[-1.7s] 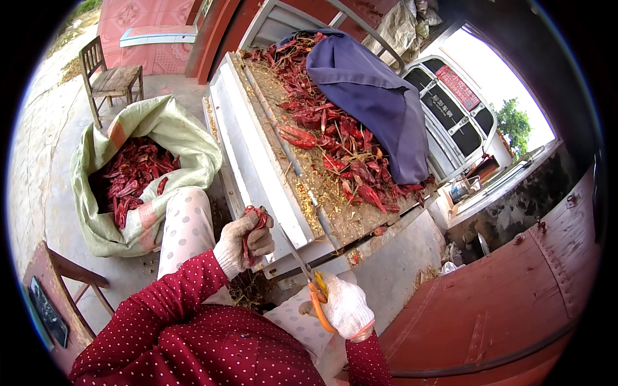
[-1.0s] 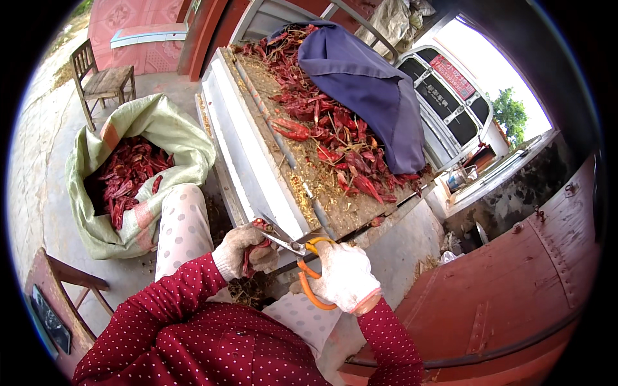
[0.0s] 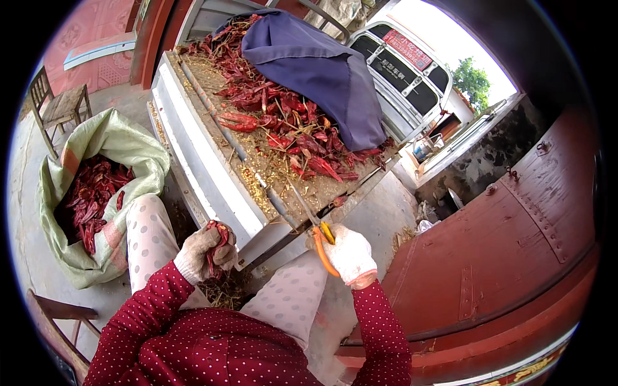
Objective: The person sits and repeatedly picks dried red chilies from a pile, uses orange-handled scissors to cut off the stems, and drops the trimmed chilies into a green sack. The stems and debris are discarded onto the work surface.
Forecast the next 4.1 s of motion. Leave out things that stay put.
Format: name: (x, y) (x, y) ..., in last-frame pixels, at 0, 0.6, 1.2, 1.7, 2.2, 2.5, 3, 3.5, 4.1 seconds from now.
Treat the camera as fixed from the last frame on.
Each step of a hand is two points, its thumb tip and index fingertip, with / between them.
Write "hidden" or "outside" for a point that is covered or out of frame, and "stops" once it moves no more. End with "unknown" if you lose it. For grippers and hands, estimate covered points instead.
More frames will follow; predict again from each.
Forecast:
orange-handled scissors: (318, 227) (360, 200) (351, 190) stops
bunch of dried red chilies: (216, 243) (218, 252) (213, 252) (216, 254) (214, 244) (219, 237) (225, 245) (227, 248) (234, 257)
broad dried red chili: hidden hidden hidden (349, 169) (327, 180) (239, 232) (232, 256) hidden hidden
tapered dried red chili: (339, 201) (339, 201) (339, 201) (339, 201) (339, 201) (339, 201) (336, 206) (305, 223) (240, 239)
left hand: (211, 231)/(226, 243) (216, 245)/(223, 242) (209, 242)/(218, 249) (210, 243)/(220, 248) (212, 236)/(221, 228) (220, 225)/(229, 217) (221, 233)/(241, 215) (237, 242)/(234, 233) (250, 256)/(254, 237)
right hand: (320, 236)/(331, 237) (358, 200)/(370, 209) (354, 185)/(362, 187) (348, 173)/(354, 173) (323, 199)/(325, 195) (244, 251)/(249, 240) (335, 210)/(338, 202) (324, 215)/(317, 206) (250, 241)/(246, 233)

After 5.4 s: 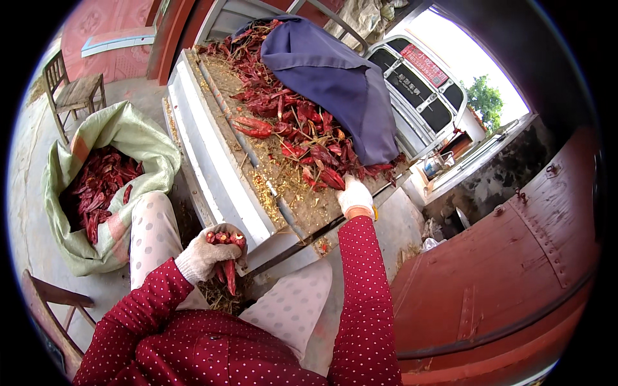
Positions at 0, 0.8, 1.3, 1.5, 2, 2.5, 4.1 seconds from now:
bunch of dried red chilies: (225, 256) (224, 257) (231, 251) (238, 240) (229, 245) (229, 242) (237, 261)
large dried red chili: (332, 179) (330, 180) (321, 205) (259, 223) (237, 225) (245, 232) (248, 260)
left hand: (235, 255)/(236, 242) (235, 255)/(238, 248) (236, 240)/(240, 232) (246, 233)/(247, 219) (241, 241)/(249, 215) (235, 234)/(242, 224) (245, 278)/(250, 255)
right hand: (340, 191)/(346, 179) (336, 191)/(339, 178) (323, 227)/(332, 213) (270, 247)/(278, 224) (243, 264)/(246, 245) (256, 271)/(255, 241) (270, 229)/(266, 240)

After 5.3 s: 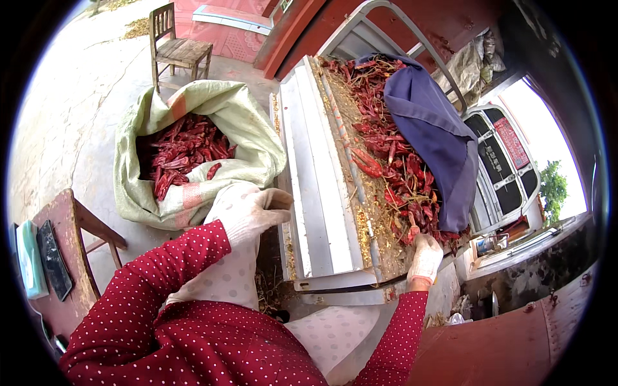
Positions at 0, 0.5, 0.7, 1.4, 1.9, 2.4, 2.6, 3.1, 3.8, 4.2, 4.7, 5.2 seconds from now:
small orange-red chili: (412, 234) (330, 251) (326, 255) (324, 267) (324, 267) (324, 275) (324, 281) (322, 277) (315, 263) (309, 246) (324, 258) (322, 254)
slender dried red chili: (406, 237) (406, 237) (406, 237) (406, 237) (406, 237) (406, 237) (406, 237) (406, 237) (404, 232) (388, 264) (340, 280) (328, 274)
left hand: (282, 214)/(282, 199) (329, 259)/(330, 253) (322, 262)/(325, 252) (312, 272)/(317, 270) (318, 279)/(327, 264) (321, 289)/(320, 292) (320, 292)/(316, 296) (310, 289)/(311, 282) (312, 272)/(314, 274) (308, 256)/(310, 261) (319, 267)/(328, 264) (320, 261)/(323, 262)
right hand: (422, 234)/(417, 233) (334, 262)/(330, 256) (331, 268)/(330, 264) (341, 258)/(332, 262) (340, 260)/(333, 261) (336, 272)/(330, 272) (335, 275)/(328, 278) (347, 270)/(339, 275) (405, 236)/(407, 228) (397, 271)/(396, 261) (352, 276)/(346, 277) (346, 273)/(346, 260)

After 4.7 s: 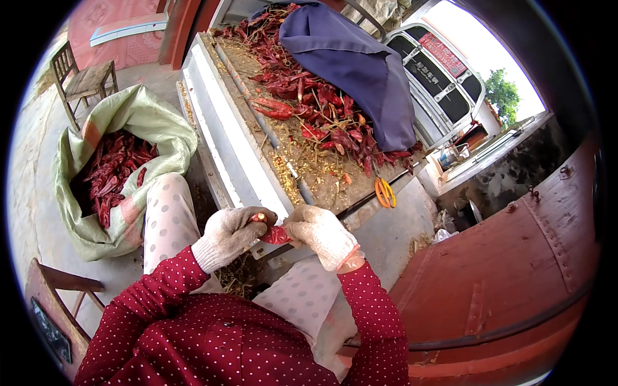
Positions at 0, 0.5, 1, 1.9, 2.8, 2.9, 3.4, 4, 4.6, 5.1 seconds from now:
small orange-red chili: (258, 218) (259, 216) (263, 225) (267, 236) (254, 220) (255, 218) (256, 202) (263, 212) (264, 218) (265, 224)
slender dried red chili: (275, 235) (264, 233) (260, 240) (276, 238) (260, 222) (261, 219) (251, 229) hidden hidden hidden
pale orange dried chili: hidden hidden hidden hidden (350, 149) (351, 151) (295, 196) (268, 229) (252, 242) (261, 244)
left hand: (257, 230)/(267, 223) (260, 223)/(266, 224) (270, 239)/(276, 241) (265, 241)/(267, 242) (260, 233)/(264, 235) (262, 229)/(268, 231) (259, 207)/(268, 208) (264, 215)/(276, 219) (256, 210)/(269, 227) (270, 230)/(272, 238)
right hand: (291, 227)/(287, 231) (284, 226)/(281, 213) (277, 227)/(277, 220) (284, 222)/(283, 230) (356, 159)/(353, 157) (358, 166)/(353, 162) (305, 229)/(305, 217) (263, 260)/(260, 250) (279, 221)/(278, 214) (293, 215)/(285, 220)

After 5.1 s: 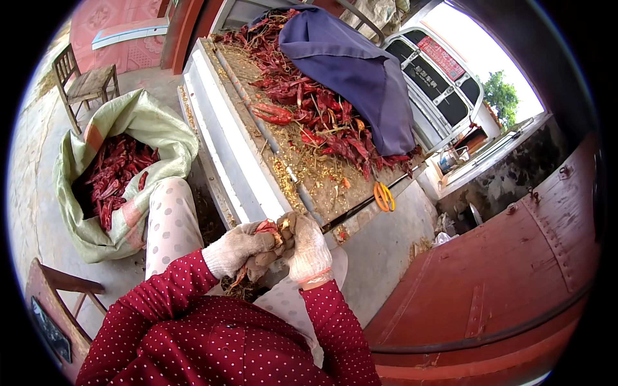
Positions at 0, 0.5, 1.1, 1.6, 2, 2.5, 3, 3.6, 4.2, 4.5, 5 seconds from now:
small orange-red chili: (263, 227) (252, 219) (244, 213) (238, 212) (237, 190) (243, 197) (191, 179) (188, 188) (187, 193) (180, 201) (210, 214)
pale orange dried chili: (259, 247) (250, 242) (245, 240) (240, 236) (241, 213) (251, 227) (204, 208) (200, 210) (199, 216) (192, 221) (217, 236)
pointed bright red chili: (312, 138) (312, 138) (312, 138) (321, 153) (297, 200) (244, 261) (219, 291) (220, 271) (222, 250) (224, 238) (231, 214)
left hand: (267, 233)/(270, 241) (261, 249)/(261, 241) (256, 237)/(255, 232) (250, 232)/(248, 230) (256, 217)/(261, 198) (256, 207)/(266, 205) (200, 184)/(210, 184) (201, 195)/(208, 194) (200, 198)/(204, 199) (198, 205)/(200, 204) (224, 227)/(226, 223)
right hand: (291, 218)/(283, 224) (319, 157)/(327, 152) (319, 161)/(324, 152) (341, 160)/(337, 154) (329, 192)/(317, 188) (299, 196)/(290, 192) (252, 277)/(250, 273) (209, 300)/(203, 292) (221, 273)/(215, 259) (238, 241)/(235, 224) (243, 221)/(242, 204)

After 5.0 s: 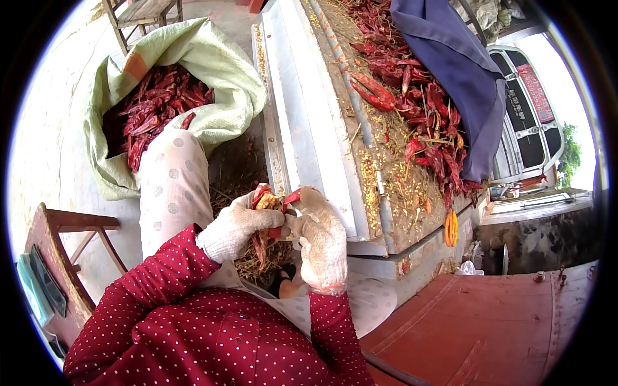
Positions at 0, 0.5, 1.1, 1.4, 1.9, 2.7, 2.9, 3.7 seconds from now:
small orange-red chili: (261, 193) (234, 217) hidden hidden hidden hidden hidden hidden
pale orange dried chili: (264, 222) (238, 226) hidden hidden hidden hidden hidden hidden
pointed bright red chili: (288, 201) (269, 191) hidden hidden hidden hidden hidden hidden
long curved red chili: (371, 96) (371, 96) (371, 96) (371, 96) (371, 96) (371, 96) (371, 96) (351, 176)
left hand: (275, 215)/(279, 207) (243, 180)/(265, 187) (146, 90)/(151, 102) (170, 149)/(166, 157) (152, 158)/(161, 157) (164, 179)/(171, 186) (168, 170)/(174, 179) (284, 191)/(287, 191)
right hand: (302, 218)/(305, 192) (321, 226)/(325, 212) (296, 238)/(295, 227) (279, 185)/(289, 173) (246, 104)/(251, 113) (255, 105)/(278, 95) (373, 116)/(385, 98) (376, 187)/(373, 174)

